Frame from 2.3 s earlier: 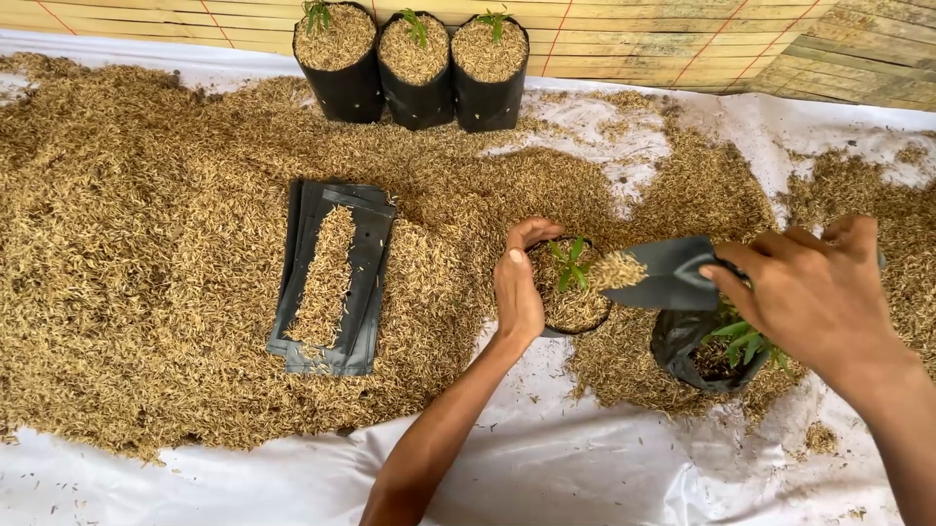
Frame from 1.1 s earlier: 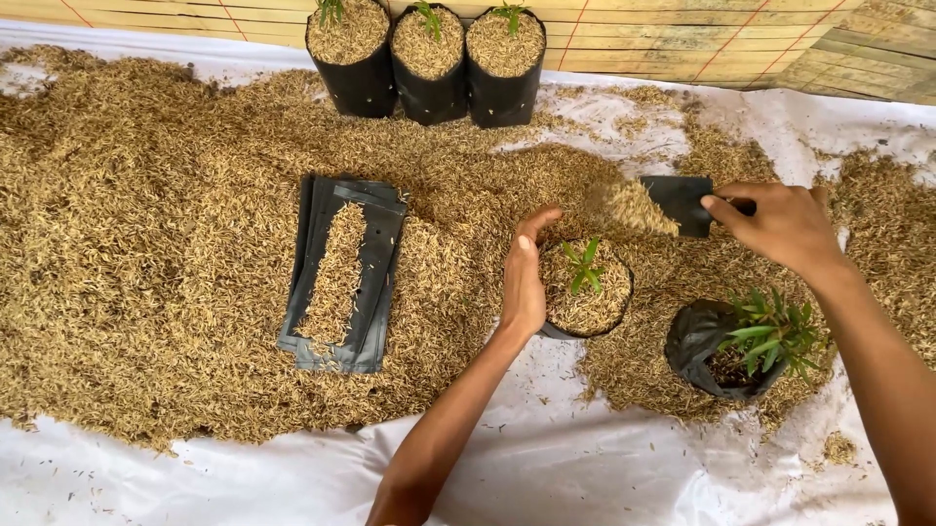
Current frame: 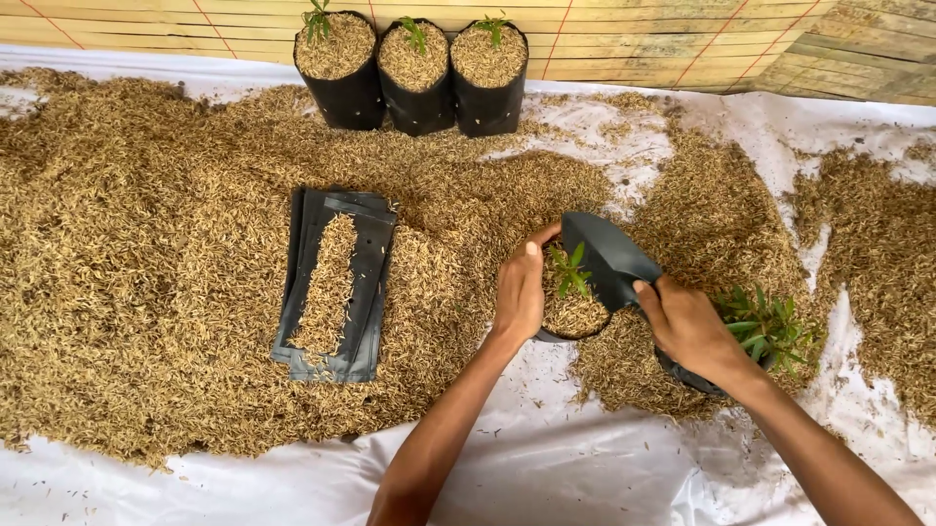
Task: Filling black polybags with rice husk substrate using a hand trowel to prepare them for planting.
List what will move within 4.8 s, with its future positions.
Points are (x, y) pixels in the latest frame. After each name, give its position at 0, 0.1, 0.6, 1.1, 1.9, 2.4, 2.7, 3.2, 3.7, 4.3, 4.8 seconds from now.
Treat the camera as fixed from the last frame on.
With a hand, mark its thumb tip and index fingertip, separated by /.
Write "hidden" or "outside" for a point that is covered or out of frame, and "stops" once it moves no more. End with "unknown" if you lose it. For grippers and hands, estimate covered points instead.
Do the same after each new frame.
dark hand trowel: (614, 263) (619, 259) (621, 296) (652, 344) (604, 347) (636, 351) (649, 322) (603, 237) (550, 245) (576, 261) (633, 280)
left hand: (528, 246)/(557, 231) (528, 240)/(559, 222) (531, 240)/(567, 224) (515, 244)/(565, 230) (514, 246)/(565, 237) (510, 247)/(563, 236) (508, 247)/(561, 237) (469, 257)/(504, 206) (449, 253)/(482, 205) (452, 251)/(478, 205) (462, 252)/(494, 207)
right hand: (647, 291)/(645, 307) (658, 291)/(650, 295) (653, 324)/(651, 350) (682, 394)/(671, 356) (653, 386)/(656, 345) (669, 391)/(681, 367) (674, 378)/(696, 355) (658, 262)/(663, 238) (603, 248)/(592, 236) (630, 275)/(621, 259) (681, 328)/(682, 288)

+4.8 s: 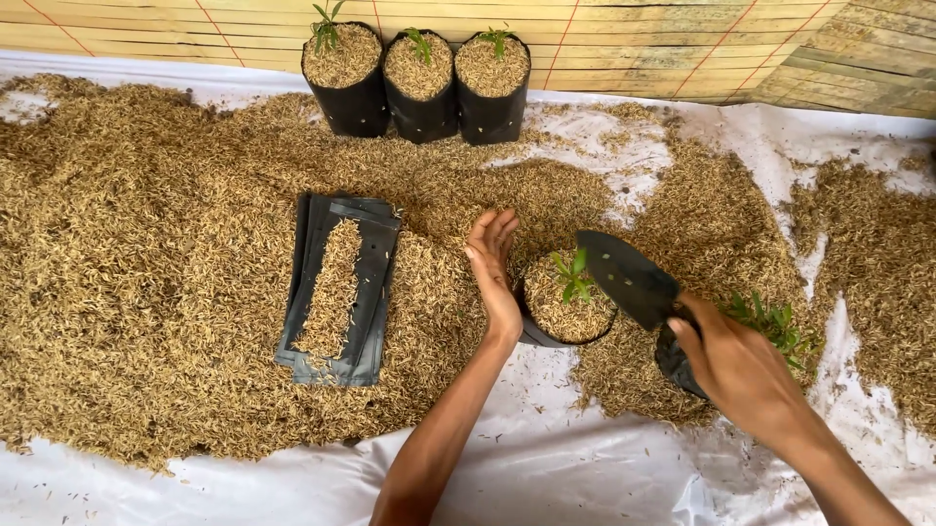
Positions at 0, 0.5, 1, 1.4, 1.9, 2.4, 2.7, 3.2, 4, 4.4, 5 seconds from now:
dark hand trowel: (635, 282) (559, 339) (562, 332) (604, 371) (638, 330) (607, 284) (605, 288) (651, 163) (650, 150) (609, 197) (602, 125)
left hand: (469, 253)/(499, 210) (456, 237)/(524, 210) (461, 238)/(532, 211) (500, 246)/(557, 229) (505, 250)/(562, 234) (508, 244)/(548, 221) (511, 246)/(551, 223) (516, 247)/(569, 238) (456, 244)/(505, 215) (457, 239)/(504, 212) (436, 239)/(486, 206)
right hand: (682, 329)/(683, 290) (603, 417)/(588, 349) (591, 405)/(582, 343) (636, 445)/(632, 387) (667, 397)/(667, 347) (656, 338)/(635, 294) (652, 343)/(632, 296) (703, 186)/(698, 181) (720, 144)/(696, 126) (647, 211)/(626, 191) (648, 143)/(639, 122)

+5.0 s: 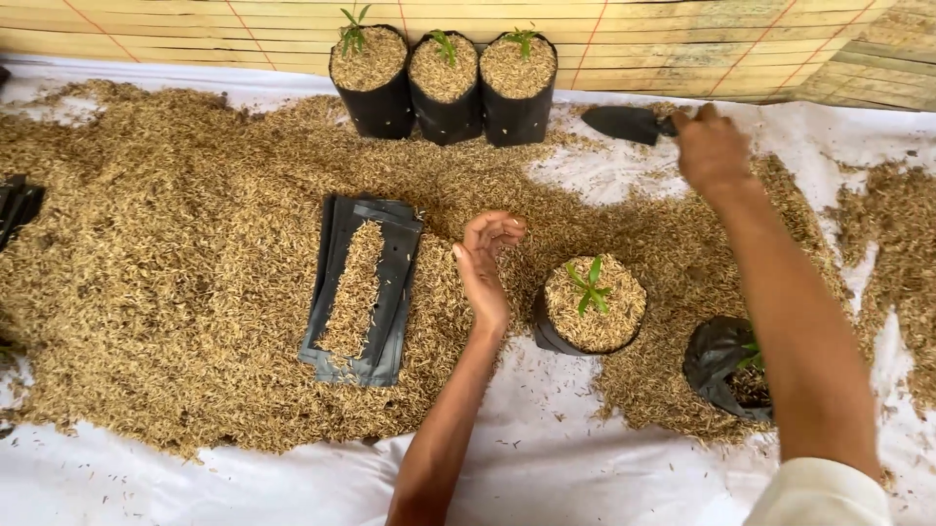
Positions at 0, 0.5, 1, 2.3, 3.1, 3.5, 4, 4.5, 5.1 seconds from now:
dark hand trowel: (632, 124) (593, 148) (511, 177) (610, 186) (591, 146) (528, 141) (466, 188) (502, 200) (690, 174)
left hand: (456, 243)/(507, 210) (427, 243)/(476, 207) (409, 248)/(456, 206) (399, 246)/(445, 211) (398, 245)/(441, 209) (377, 259)/(418, 217) (378, 257)/(417, 217) (376, 258)/(415, 217) (395, 254)/(435, 218)
right hand: (680, 143)/(672, 121) (645, 155)/(633, 138) (531, 188)/(517, 183) (656, 180)/(638, 170) (635, 153)/(625, 136) (581, 148)/(572, 131) (501, 192)/(495, 191) (539, 199)/(540, 193) (735, 183)/(746, 182)

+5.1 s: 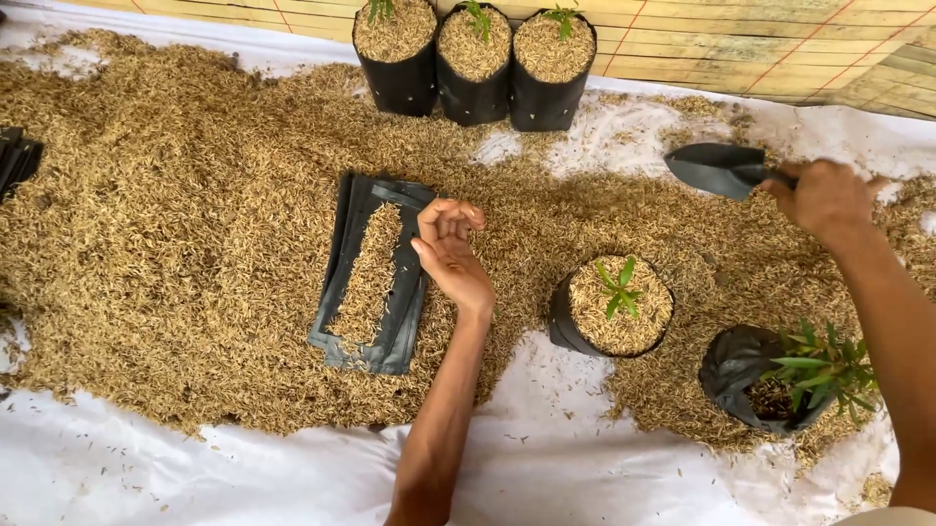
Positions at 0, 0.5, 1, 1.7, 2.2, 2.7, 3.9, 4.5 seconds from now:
dark hand trowel: (725, 169) (705, 250) (715, 263) (732, 262) (732, 262) (732, 262) (732, 262) (706, 262)
filled black polybag with seedling: (614, 307) (614, 307) (614, 307) (613, 318) (618, 323) (693, 127) (636, 64) (643, 74)
left hand: (414, 241)/(458, 204) (445, 228)/(481, 202) (573, 327)/(585, 251) (565, 366)/(621, 257) (567, 359)/(613, 258) (572, 271)/(561, 193) (577, 261)/(575, 202) (323, 259)/(329, 244)
right hand: (769, 181)/(779, 181) (762, 303)/(762, 269) (705, 328)/(728, 286) (600, 374)/(650, 275) (591, 365)/(673, 279) (638, 146)/(796, 94) (616, 136)/(669, 99) (677, 289)/(693, 265)

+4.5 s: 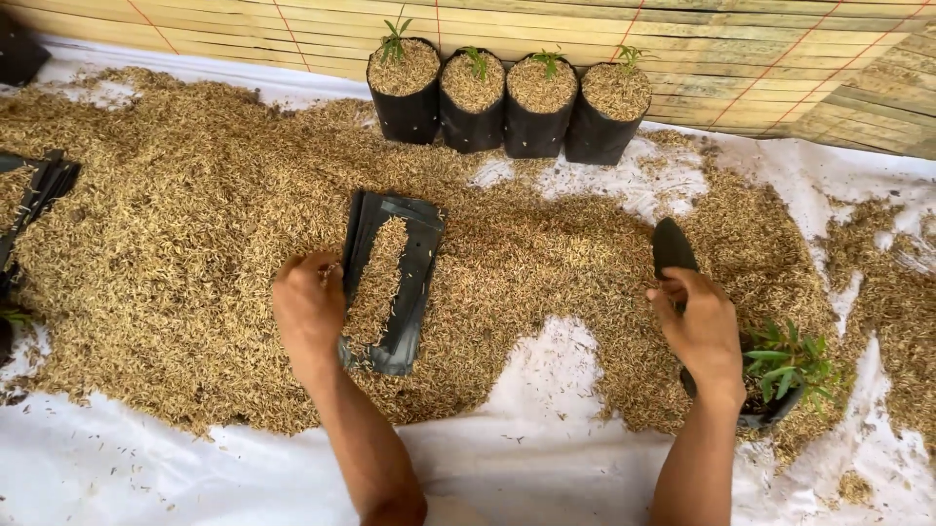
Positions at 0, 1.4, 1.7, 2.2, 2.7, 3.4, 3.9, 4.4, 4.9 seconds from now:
dark hand trowel: (674, 260) (678, 263) (704, 272) (704, 272) (704, 272) (704, 272) (704, 272) (688, 262) (565, 193)
empty black polybag: (389, 283) (337, 248) (507, 243) (586, 269) (601, 357) (586, 372) (570, 364) (582, 358) (574, 352)
left hand: (331, 272)/(336, 258) (298, 269)/(298, 268) (453, 246)/(455, 242) (526, 261)/(542, 254) (569, 330)/(592, 307) (570, 319)/(578, 315) (546, 311)/(555, 309) (546, 314)/(551, 303) (539, 313)/(548, 306)
right hand: (653, 294)/(666, 273) (666, 300)/(693, 279) (587, 328)/(603, 271) (649, 302)/(661, 273) (648, 347)/(638, 323) (575, 362)/(561, 355) (579, 359)/(564, 349) (677, 325)/(705, 286) (598, 222)/(589, 192)

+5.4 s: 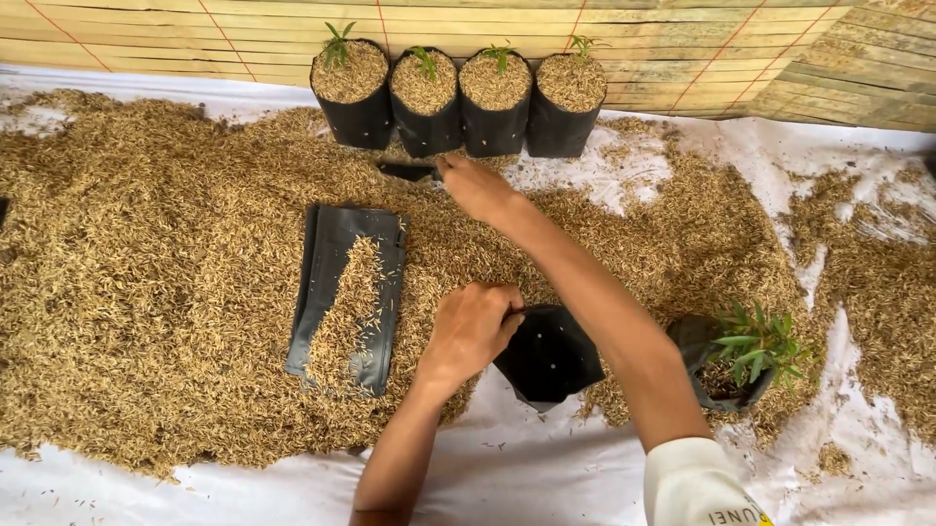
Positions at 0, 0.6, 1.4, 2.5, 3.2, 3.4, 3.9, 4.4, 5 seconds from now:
dark hand trowel: (412, 171) (438, 160) (469, 200) (613, 264) (647, 179) (593, 194) (555, 200) (641, 234) (645, 272)
empty black polybag: (547, 355) (543, 354) (555, 335) (562, 333) (553, 333) (556, 332) (561, 330) (569, 327) (567, 335)
left hand: (509, 318)/(514, 312) (506, 318)/(512, 314) (513, 312)/(517, 310) (512, 308)/(525, 281) (512, 308)/(521, 287) (518, 311)/(529, 297) (517, 356)/(533, 324) (521, 325)/(538, 311) (538, 336)/(540, 323)
right hand: (466, 185)/(440, 164) (496, 181)/(472, 150) (481, 194)/(489, 200) (648, 253)/(654, 237) (672, 169)/(710, 189) (613, 188)/(633, 203) (581, 188)/(592, 195) (676, 219)/(680, 219) (679, 255)/(713, 249)

